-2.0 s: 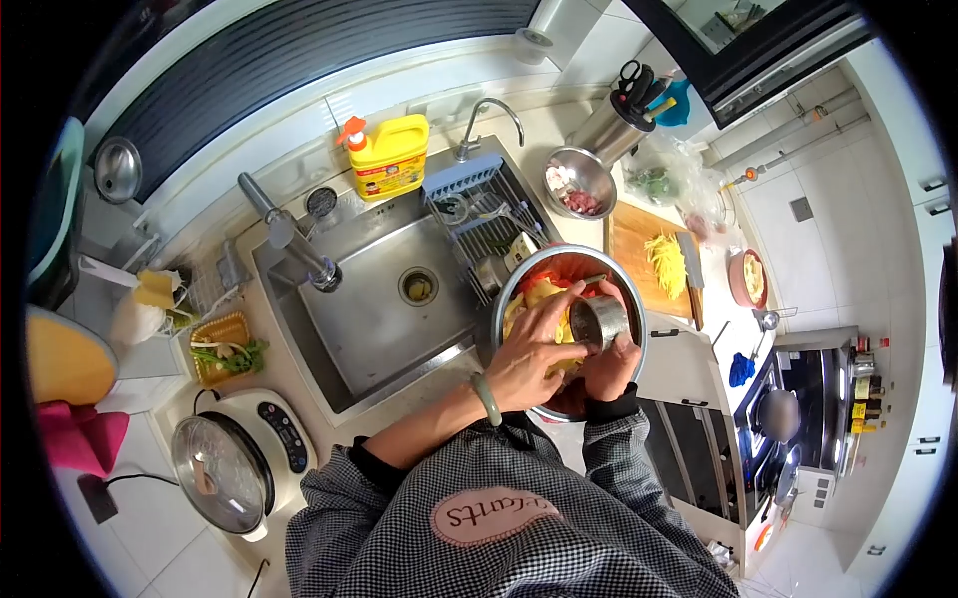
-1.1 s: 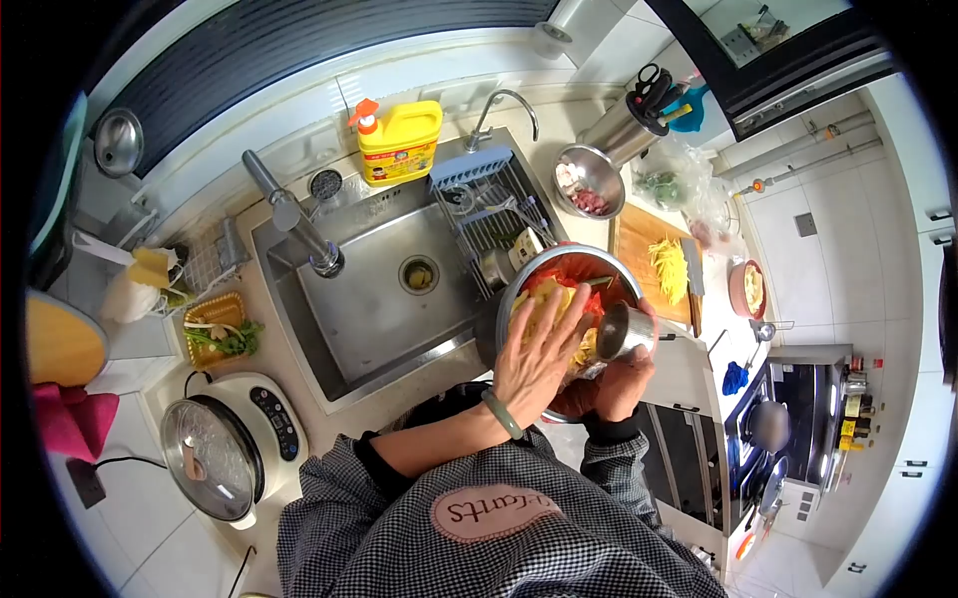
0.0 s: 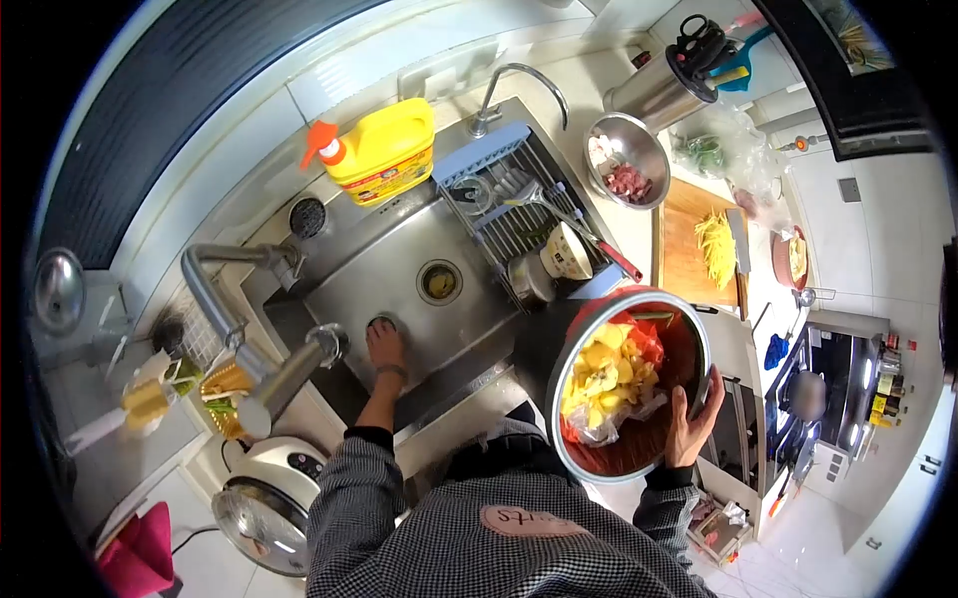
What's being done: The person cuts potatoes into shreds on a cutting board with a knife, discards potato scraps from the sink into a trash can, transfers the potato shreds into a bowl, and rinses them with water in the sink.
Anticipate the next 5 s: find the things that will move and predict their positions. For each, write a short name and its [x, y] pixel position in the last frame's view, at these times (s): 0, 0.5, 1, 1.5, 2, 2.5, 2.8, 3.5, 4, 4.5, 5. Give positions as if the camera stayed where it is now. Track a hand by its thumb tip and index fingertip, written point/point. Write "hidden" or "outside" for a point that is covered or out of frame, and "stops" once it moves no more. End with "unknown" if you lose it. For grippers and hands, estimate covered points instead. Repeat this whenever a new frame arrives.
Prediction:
metal sink strainer cup: [383, 327] [382, 328] [382, 328] [382, 328] [382, 328] [382, 328] [382, 328] [382, 328] [382, 328] [436, 284] [439, 282]
left hand: [396, 336]/[386, 325] [468, 292]/[447, 275] [472, 284]/[447, 280] [462, 292]/[457, 295] [660, 448]/[678, 402] [459, 321]/[450, 305] [456, 300]/[456, 293] [617, 460]/[629, 440] [368, 334]/[353, 325] [429, 289]/[420, 279] [331, 281]/[316, 260]
right hand: [681, 387]/[715, 366] [679, 385]/[710, 365] [678, 384]/[710, 365] [681, 384]/[709, 365] [682, 392]/[709, 369] [678, 388]/[709, 368] [678, 386]/[710, 366] [678, 391]/[709, 370] [679, 390]/[709, 369] [683, 387]/[703, 372] [678, 420]/[678, 401]

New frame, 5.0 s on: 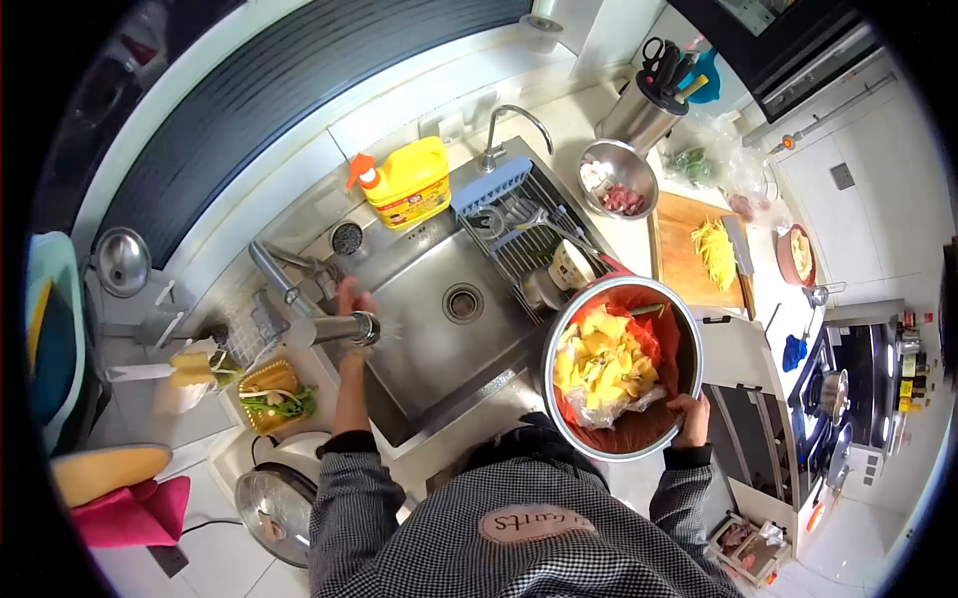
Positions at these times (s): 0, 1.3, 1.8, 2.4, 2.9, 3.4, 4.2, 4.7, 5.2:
trash can with red liner: [621, 366] [644, 450] [622, 428] [589, 442] stops
left hand: [366, 293]/[353, 276] [450, 382]/[441, 361] [444, 378]/[443, 373] [469, 384]/[460, 382] [442, 392]/[435, 369] [457, 384]/[449, 370] [401, 337]/[379, 314] [372, 319]/[360, 306] [336, 279]/[346, 271]
right hand: [679, 399]/[677, 382] [655, 484]/[655, 482] [612, 433]/[605, 431] [568, 461]/[554, 459] [634, 475]/[629, 473] [653, 452]/[646, 455] [656, 365]/[648, 348] [423, 313]/[412, 317] [384, 319]/[380, 319]

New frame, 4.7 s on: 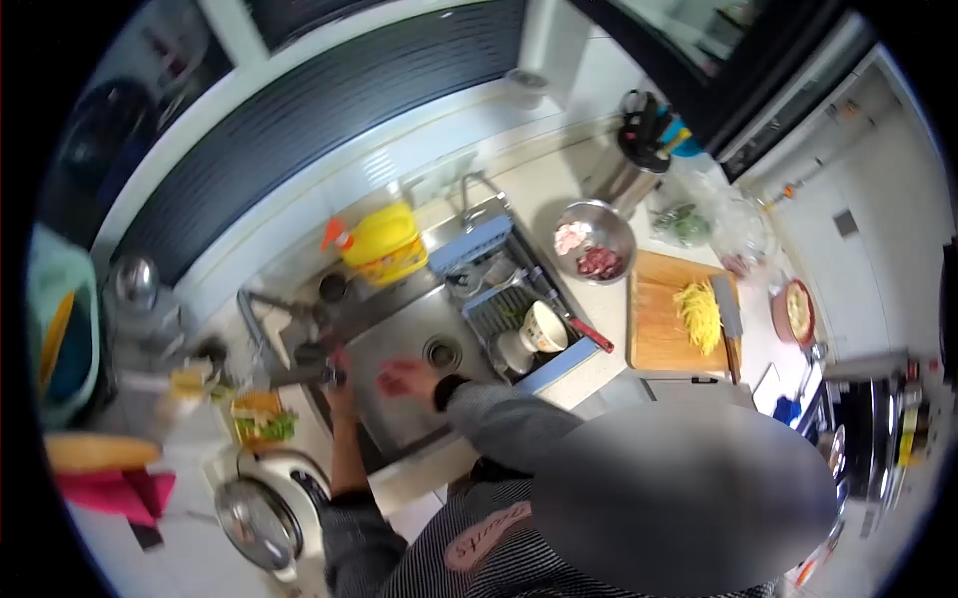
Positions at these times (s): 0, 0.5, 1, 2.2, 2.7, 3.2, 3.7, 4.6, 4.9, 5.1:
blue cloth: [787, 410] [787, 410] [787, 410] [792, 414] [576, 392] [545, 408] [342, 460] [395, 390] [405, 337] [335, 295]
round dish with steel scourer: [332, 287] [332, 287] [332, 287] [332, 287] [332, 287] [332, 287] [332, 287] [332, 287] [332, 287] [352, 315]
left hand: [348, 363]/[338, 351] [322, 322]/[332, 315] [374, 389]/[379, 384] [451, 379]/[429, 363] [580, 385]/[568, 366] [537, 443]/[538, 421] [353, 465]/[332, 458] [379, 376]/[377, 370] [350, 299]/[340, 282] [356, 336]/[351, 318]
right hand: [387, 366]/[378, 368] [358, 366]/[356, 364] [378, 360]/[361, 391] [797, 411]/[799, 412] [598, 405]/[574, 383] [614, 392]/[604, 387] [540, 400]/[533, 397] [418, 395]/[409, 375] [404, 328]/[402, 313] [340, 300]/[332, 279]

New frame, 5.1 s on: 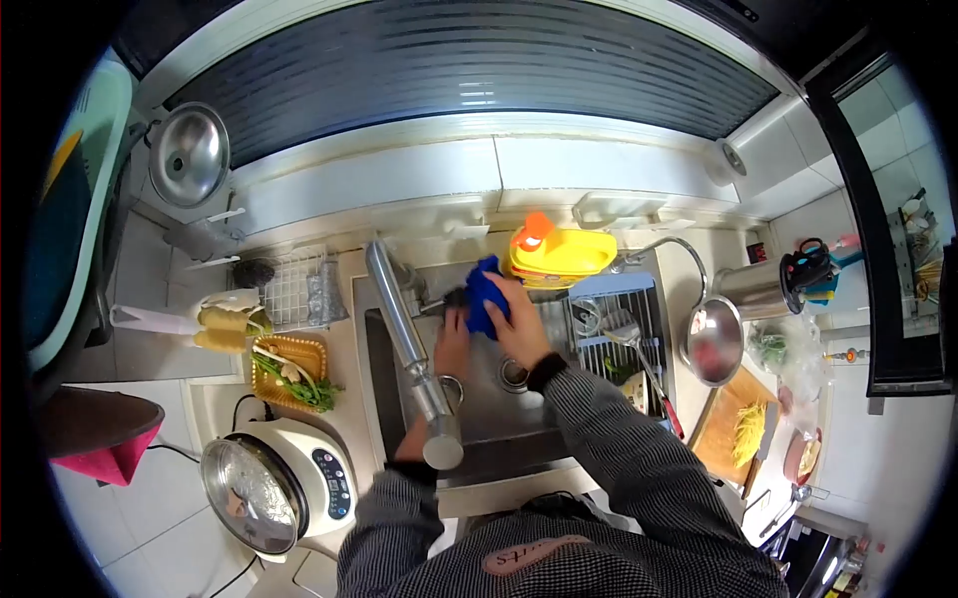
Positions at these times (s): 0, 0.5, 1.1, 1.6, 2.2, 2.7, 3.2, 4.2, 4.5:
blue cloth: [485, 296] [516, 312] [674, 503] [780, 482] [774, 463] stops
round dish with steel scourer: [457, 302] [461, 338] [457, 257] [457, 257] [457, 257] [457, 257] [457, 257] hidden hidden
cleaver with wooden handle: [764, 440] [764, 440] [764, 440] [764, 440] [765, 436] [774, 446] [773, 458] [782, 441] [774, 438]
green chili pepper: [611, 368] [611, 368] [611, 368] [611, 368] [611, 368] [611, 368] [611, 368] [739, 414] [737, 395]
left hand: [463, 335]/[465, 313] [470, 368]/[472, 350] [532, 386]/[539, 365] [561, 469]/[568, 455] [548, 470]/[551, 458] [630, 388]/[632, 376] [601, 365]/[595, 361] [735, 427]/[735, 421] [749, 414]/[752, 400]
right hand: [490, 305]/[490, 276] [527, 344]/[513, 320] [704, 498]/[691, 497] [795, 478]/[796, 475] [743, 472]/[751, 467] [764, 479]/[768, 476] [760, 494]/[749, 496] [775, 476]/[775, 471] [762, 465]/[765, 459]

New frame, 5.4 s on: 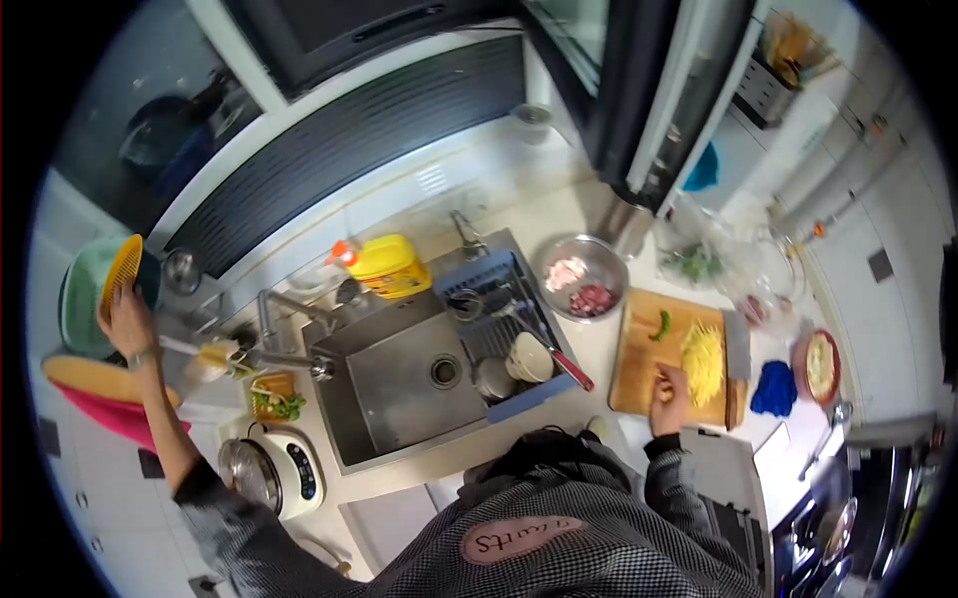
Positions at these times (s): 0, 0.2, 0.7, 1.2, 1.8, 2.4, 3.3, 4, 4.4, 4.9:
yellow plastic colander: [121, 275] [368, 298] [671, 384] [683, 277] [663, 266] stops
teal plastic bowl: [144, 281] [412, 330] [706, 422] [732, 398] [670, 383] [683, 370] [683, 370] [683, 370] [666, 366] [649, 370]
pile of potato shreds: [704, 362] [704, 362] [704, 362] [704, 362] [704, 362] [702, 362] [685, 363] [641, 371] stops
left hand: [136, 291]/[131, 284] [359, 372]/[366, 361] [687, 436]/[685, 421] [698, 317]/[701, 306] [627, 379]/[628, 362] [693, 369]/[717, 331] [689, 379]/[698, 334] [639, 377]/[646, 363] [638, 380]/[648, 365] [636, 386]/[640, 373]
right hand: [659, 382]/[659, 367] [604, 379]/[584, 368] [725, 392]/[701, 377] [758, 413]/[744, 400] [707, 398]/[709, 387] [694, 390]/[732, 366] [696, 383]/[713, 344] [670, 383]/[663, 364] [713, 343]/[720, 326] [689, 357]/[684, 342]

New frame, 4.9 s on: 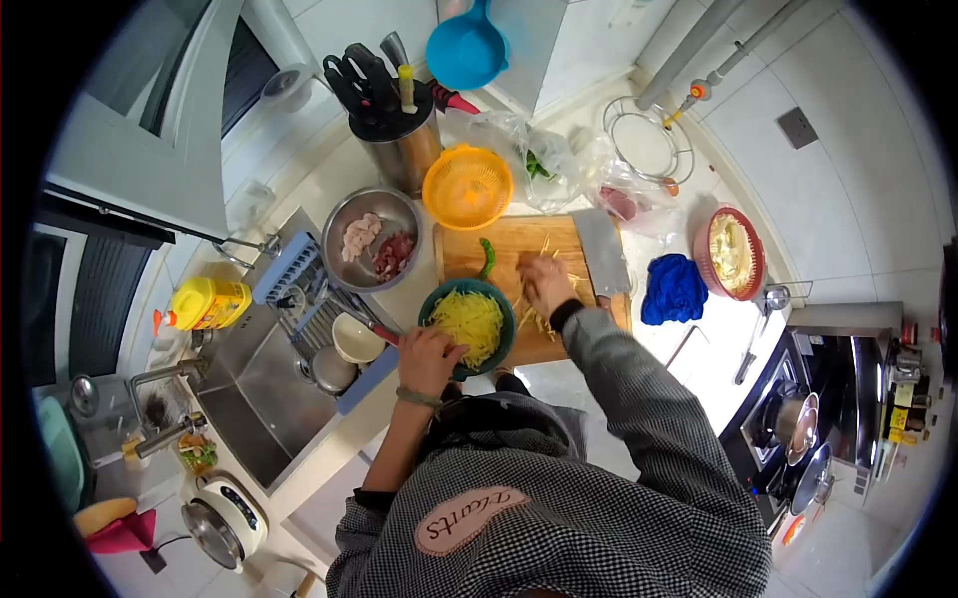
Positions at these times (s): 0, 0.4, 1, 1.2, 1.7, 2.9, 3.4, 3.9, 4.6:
cleaver with wooden handle: [602, 260] [603, 264] [612, 310] [569, 302] [530, 318] [508, 321] [506, 324] [517, 301] [550, 315]
teal plastic bowl: [465, 326] [463, 327] [463, 327] [463, 327] [463, 327] [463, 327] [463, 327] [465, 327] [430, 320]
pile of potato shreds: [467, 326] [467, 326] [467, 326] [467, 326] [467, 326] [467, 326] [467, 326] [467, 326] [430, 319]
left hand: [450, 352]/[449, 337] [523, 336]/[522, 320] [552, 283]/[538, 260] [571, 282]/[559, 261] [528, 309]/[514, 286] [451, 340]/[461, 308] [460, 348]/[476, 316] [454, 363]/[475, 343] [403, 355]/[405, 361]
right hand: [533, 286]/[521, 269] [602, 316]/[617, 297] [630, 352]/[617, 365] [588, 348]/[578, 360] [564, 383]/[541, 386] [548, 384]/[531, 386] [547, 388]/[531, 392] [553, 362]/[545, 382] [600, 347]/[599, 336]

